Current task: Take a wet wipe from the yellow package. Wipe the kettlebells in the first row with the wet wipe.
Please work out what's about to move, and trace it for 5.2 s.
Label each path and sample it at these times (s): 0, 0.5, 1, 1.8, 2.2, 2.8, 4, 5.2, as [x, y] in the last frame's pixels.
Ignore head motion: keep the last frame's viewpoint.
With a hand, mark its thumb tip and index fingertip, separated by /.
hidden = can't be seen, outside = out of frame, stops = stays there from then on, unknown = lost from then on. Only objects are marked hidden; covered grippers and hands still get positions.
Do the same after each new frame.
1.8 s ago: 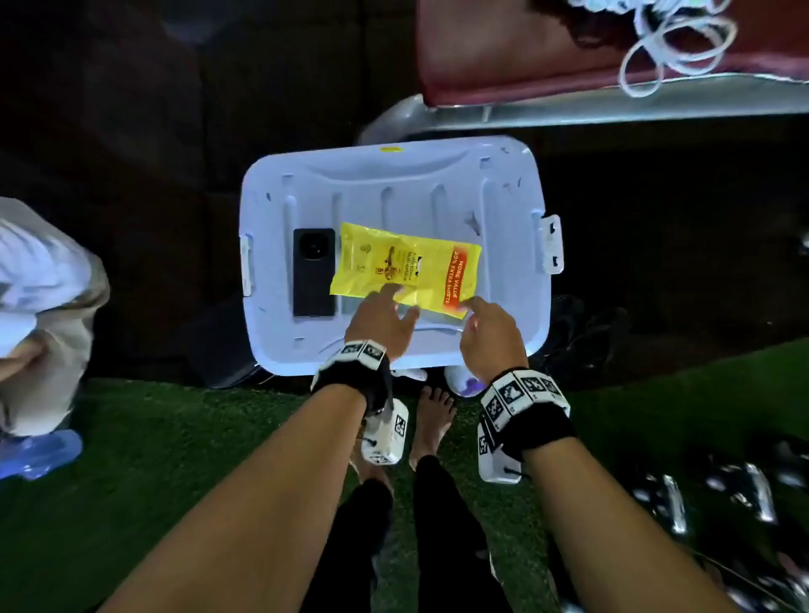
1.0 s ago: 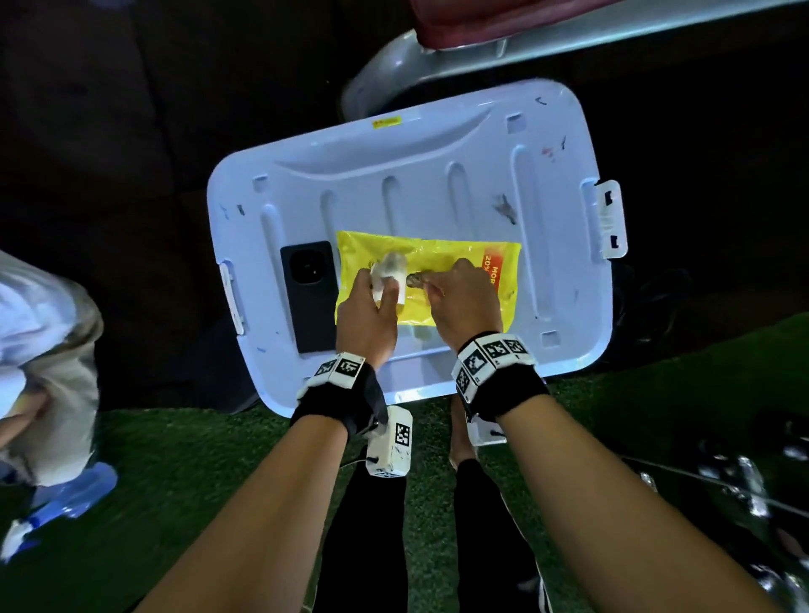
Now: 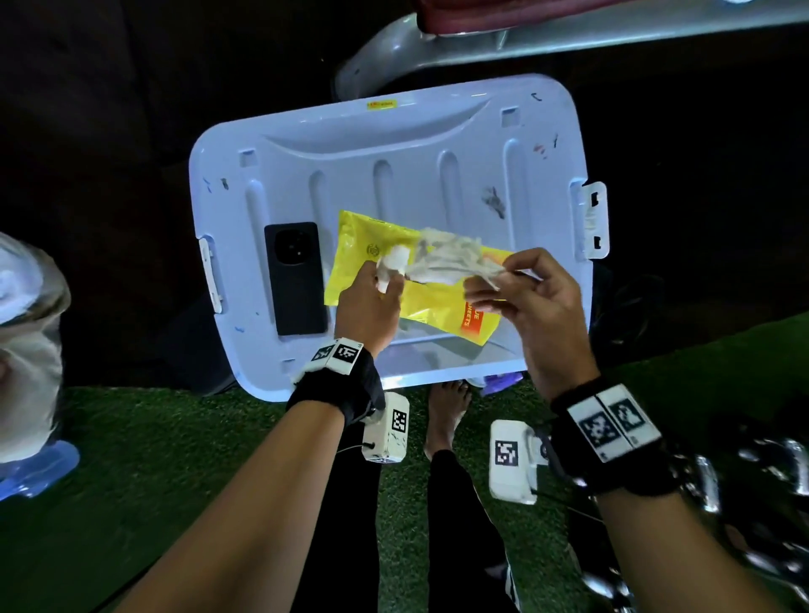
yellow wet wipe package: [421, 281] [423, 265] [420, 268] [514, 352] hidden hidden hidden hidden
white wet wipe: [453, 259] [464, 314] [503, 314] [682, 581] [640, 550] [626, 537] [612, 526] [583, 529]
small black kettlebell with chrome handle: [604, 493] [604, 493] [604, 493] [604, 493] [604, 493] [596, 491] [595, 498] [597, 537]
left hand: [397, 274]/[387, 281] [424, 292]/[417, 272] [425, 317]/[445, 280] [583, 502]/[606, 495] [573, 490]/[588, 451] [572, 491]/[603, 468] [571, 487]/[606, 471] [586, 492]/[585, 487]
right hand: [494, 277]/[505, 276] [464, 326]/[460, 321] [504, 318]/[506, 304] [677, 579]/[685, 583] [634, 545]/[650, 545] [620, 533]/[634, 536] [611, 530]/[617, 528] [578, 530]/[586, 528]

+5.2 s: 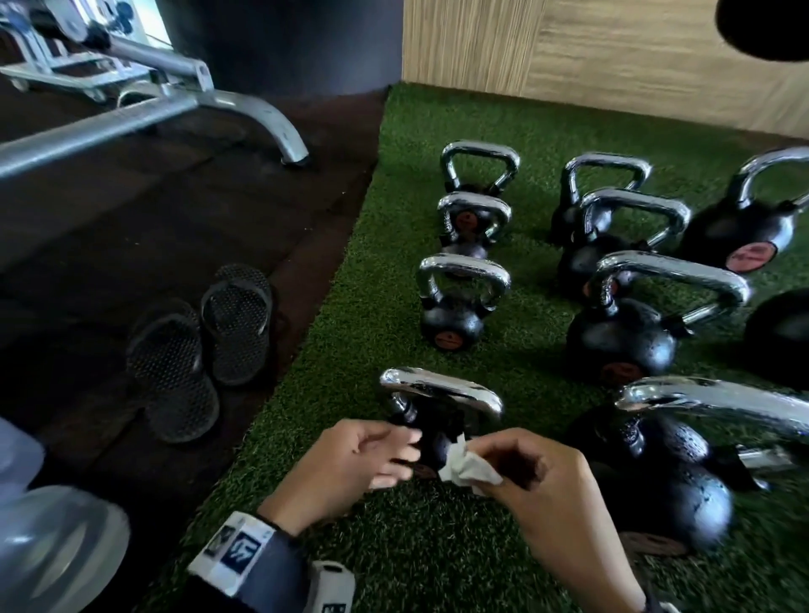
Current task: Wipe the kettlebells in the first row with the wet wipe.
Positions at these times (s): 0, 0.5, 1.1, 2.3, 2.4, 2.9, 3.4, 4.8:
white wet wipe: [465, 465] [439, 415] [426, 363] [377, 397] [377, 386] [416, 358] [420, 346] [422, 447]
left hand: [412, 431]/[422, 434] [427, 405]/[437, 381] [416, 366]/[421, 350] [391, 408]/[395, 395] [392, 397]/[397, 391] [411, 359]/[418, 372] [418, 350]/[423, 348] [434, 454]/[437, 438]
right hand: [464, 478]/[466, 456] [455, 430]/[482, 396] [446, 434]/[461, 420] [447, 436]/[460, 427] [444, 448]/[462, 435] [436, 417]/[442, 383] [424, 411]/[428, 381] [429, 429]/[432, 412]

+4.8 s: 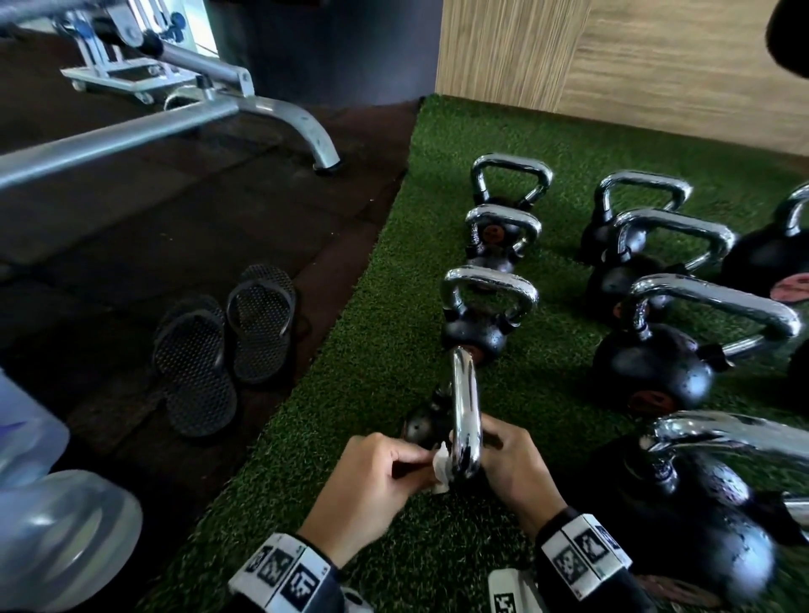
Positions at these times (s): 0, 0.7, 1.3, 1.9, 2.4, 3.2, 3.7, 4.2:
white wet wipe: [441, 466] [450, 373] [465, 384] [460, 372] [442, 367] [436, 454] [443, 456] [447, 455]
small black kettlebell with chrome handle: [455, 423] [448, 437] [447, 426] [441, 415] [433, 413] [430, 404] [433, 411] [437, 416]
left hand: [453, 476]/[457, 458] [434, 376]/[447, 388] [481, 483]/[434, 377] [464, 469]/[450, 377] [460, 467]/[450, 387] [452, 471]/[448, 434] [450, 475]/[439, 404] [458, 481]/[462, 383]
right hand: [448, 448]/[451, 430] [449, 401]/[451, 367] [456, 388]/[458, 369] [458, 363]/[457, 344] [455, 386]/[441, 365] [431, 454]/[435, 437] [437, 445]/[429, 438] [438, 440]/[421, 437]

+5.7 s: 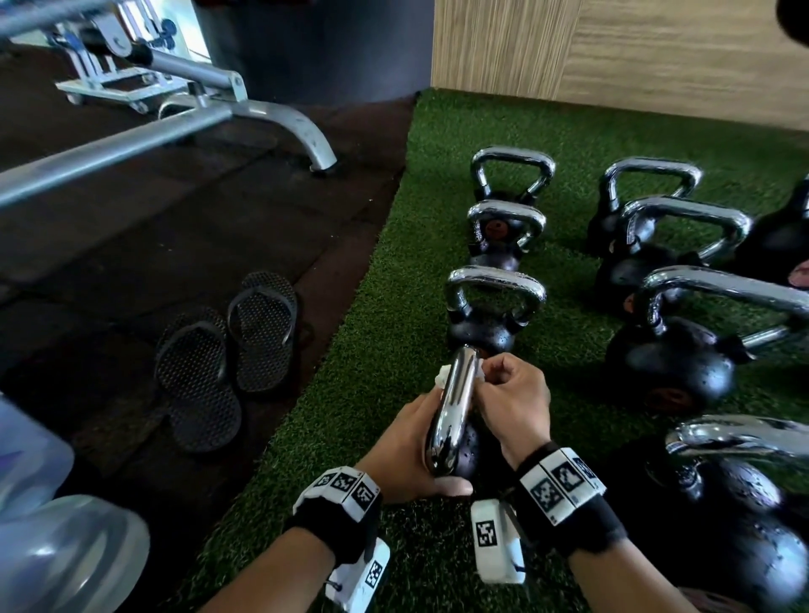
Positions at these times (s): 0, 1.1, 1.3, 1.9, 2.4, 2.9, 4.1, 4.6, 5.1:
white wet wipe: [445, 375] [505, 425] [512, 431] [557, 254] [536, 238] [517, 248] [545, 308] [526, 333] [536, 222]
small black kettlebell with chrome handle: [455, 423] [446, 441] [449, 446] [444, 408] hidden hidden hidden hidden hidden
small black kettlebell with chrome handle: [488, 316] [488, 316] [488, 316] [488, 316] [488, 316] [489, 314] [491, 318] [490, 320] [496, 277]
left hand: [473, 487]/[459, 389] [401, 405]/[464, 376] [409, 408]/[474, 382] [426, 302]/[440, 286] [444, 318]/[440, 288] [492, 316]/[497, 303] [487, 314]/[498, 307] [489, 318]/[499, 304] [494, 205]/[506, 215]
right hand: [471, 376]/[476, 378] [511, 434]/[502, 420] [515, 441]/[516, 444] [547, 263]/[535, 252] [536, 243]/[532, 231] [514, 242]/[509, 242] [558, 308]/[544, 305] [544, 337]/[524, 320] [537, 234]/[544, 214]

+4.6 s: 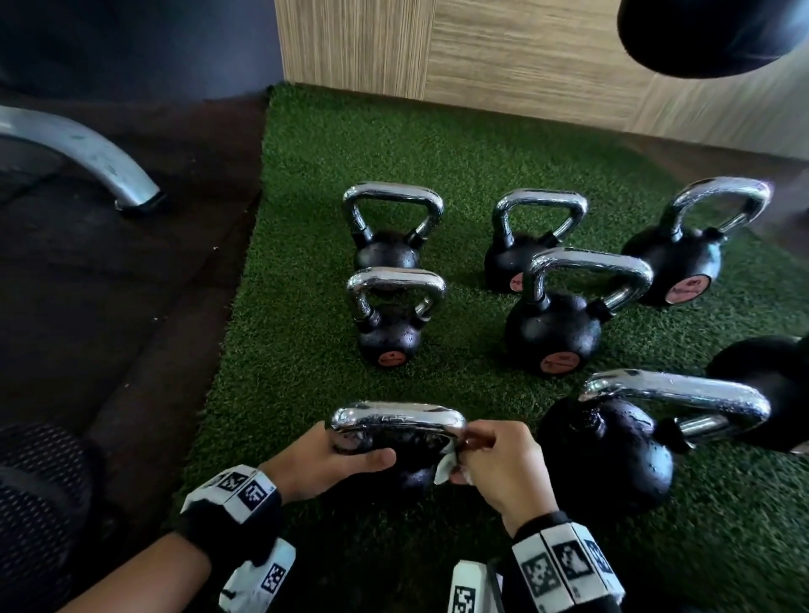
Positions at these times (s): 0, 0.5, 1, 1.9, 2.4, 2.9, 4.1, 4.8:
white wet wipe: [446, 464] [445, 362] [408, 364] [343, 414] [322, 441] [335, 411] [386, 385] [372, 481]
left hand: [395, 455]/[404, 417] [377, 335]/[397, 331] [405, 376]/[420, 358] [330, 435]/[340, 398] [327, 448]/[338, 443] [347, 420]/[348, 413] [383, 399]/[394, 385] [379, 488]/[377, 489]
right hand: [468, 461]/[441, 450] [448, 380]/[456, 353] [441, 402]/[450, 369] [412, 461]/[429, 451] [412, 458]/[429, 440] [425, 496]/[437, 480] [402, 439]/[409, 409] [404, 439]/[408, 412]

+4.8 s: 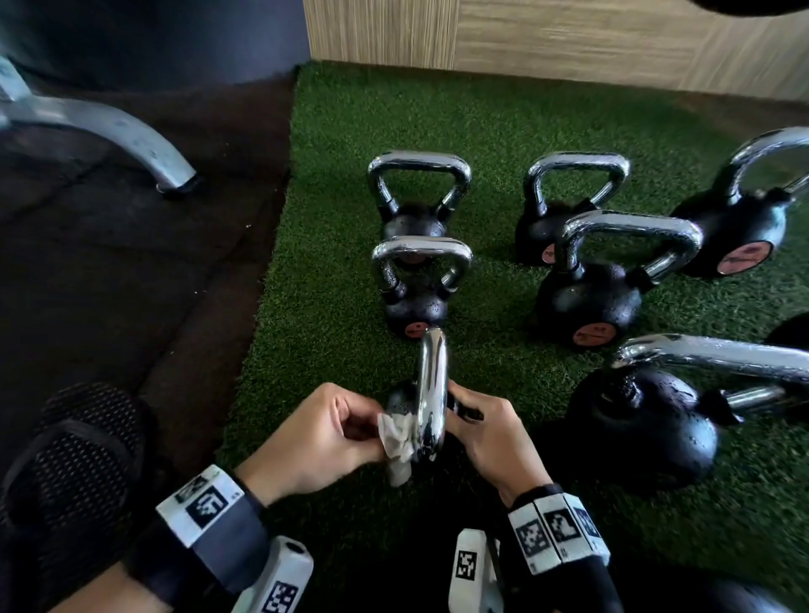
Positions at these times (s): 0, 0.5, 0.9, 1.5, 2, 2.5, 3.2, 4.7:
white wet wipe: [397, 441] [384, 364] [404, 333] [451, 369] [445, 352] [431, 351] [410, 404] [434, 392]
small black kettlebell with chrome handle: [425, 404] [423, 409] [423, 409] [429, 407] [423, 399] [415, 395] [405, 359] [418, 401]
left hand: [404, 449]/[402, 449] [386, 374]/[395, 358] [405, 332]/[405, 334] [452, 475]/[437, 358] [437, 460]/[434, 360] [431, 449]/[433, 378] [421, 438]/[434, 406] [413, 466]/[439, 367]
right hand: [430, 406]/[435, 381] [441, 360]/[441, 323] [417, 350]/[421, 323] [451, 371]/[456, 362] [452, 345]/[446, 327] [445, 355]/[428, 330] [409, 400]/[410, 386] [415, 408]/[424, 383]

